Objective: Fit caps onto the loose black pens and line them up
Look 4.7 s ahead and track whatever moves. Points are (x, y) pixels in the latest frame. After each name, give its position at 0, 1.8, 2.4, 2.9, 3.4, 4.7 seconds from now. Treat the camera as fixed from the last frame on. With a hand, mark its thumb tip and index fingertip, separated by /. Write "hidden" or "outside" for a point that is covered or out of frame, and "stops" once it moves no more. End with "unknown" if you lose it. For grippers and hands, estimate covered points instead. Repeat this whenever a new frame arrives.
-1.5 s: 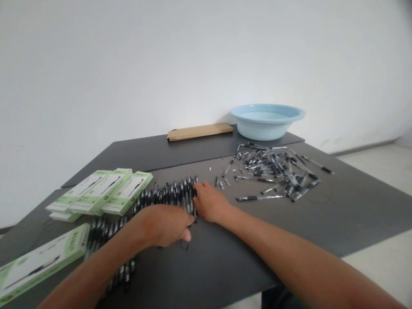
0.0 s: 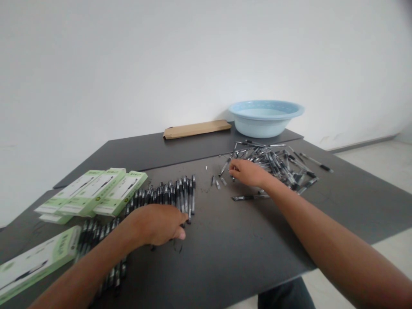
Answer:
small clear pen cap: (218, 184) hidden (220, 173) (219, 173) (219, 173) (219, 177)
right hand: (232, 172)/(232, 173) (221, 183)/(221, 183) (218, 174)/(219, 171) (219, 172)/(219, 169) (218, 174)/(218, 169) (223, 177)/(219, 177)

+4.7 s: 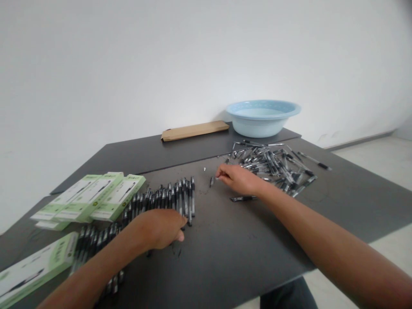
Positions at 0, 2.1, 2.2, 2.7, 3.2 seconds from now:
small clear pen cap: (218, 178) (215, 172) (215, 177) (216, 183) (217, 189)
right hand: (221, 178)/(217, 178) (218, 172)/(216, 171) (218, 176)/(215, 175) (221, 188)/(217, 188) (221, 192)/(216, 190)

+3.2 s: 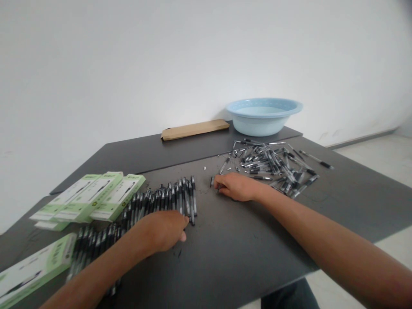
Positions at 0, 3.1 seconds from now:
small clear pen cap: (217, 189) (222, 170)
right hand: (221, 192)/(216, 190) (221, 174)/(216, 169)

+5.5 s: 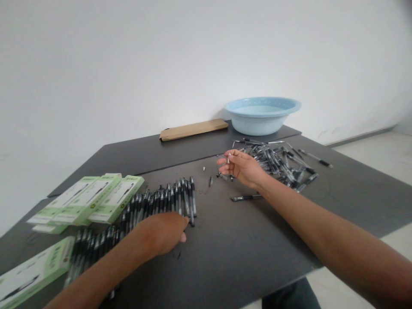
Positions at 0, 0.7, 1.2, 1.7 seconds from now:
right hand: (227, 157)/(228, 156) (227, 158)/(225, 158) (220, 180)/(219, 180) (222, 187)/(219, 185)

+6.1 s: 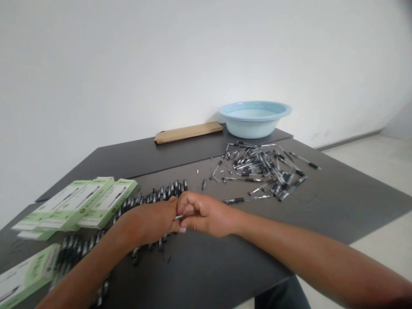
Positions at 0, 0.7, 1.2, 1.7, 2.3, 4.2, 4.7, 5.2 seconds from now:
thin black pen refill: (227, 149) hidden hidden hidden (205, 160) (165, 206) (190, 190) (177, 195)
clear pen barrel: (174, 219) (172, 217) (172, 219) (171, 222) (172, 217) (171, 208) (168, 209) (166, 210)
left hand: (185, 227)/(187, 212) (177, 227)/(180, 193) unknown
right hand: (180, 229)/(183, 217) (227, 150)/(230, 149) (223, 147)/(226, 144) unknown

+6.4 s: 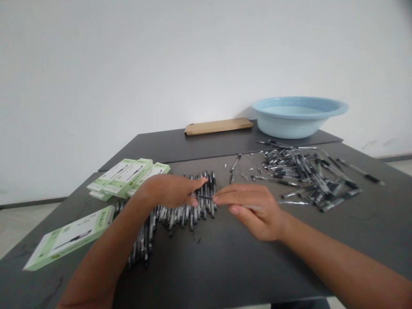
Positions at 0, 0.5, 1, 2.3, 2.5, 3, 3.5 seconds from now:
thin black pen refill: (222, 201) (216, 208) (242, 177) (219, 188) (218, 188) (218, 183) (247, 160)
clear pen barrel: (192, 195) (192, 195) (192, 195) (203, 193) (204, 195) hidden hidden
right hand: (232, 211)/(211, 204) (227, 227)/(210, 217) (248, 170)/(240, 178) (210, 195)/(200, 194) (208, 198)/(199, 204) (209, 196)/(210, 204) (245, 169)/(245, 169)

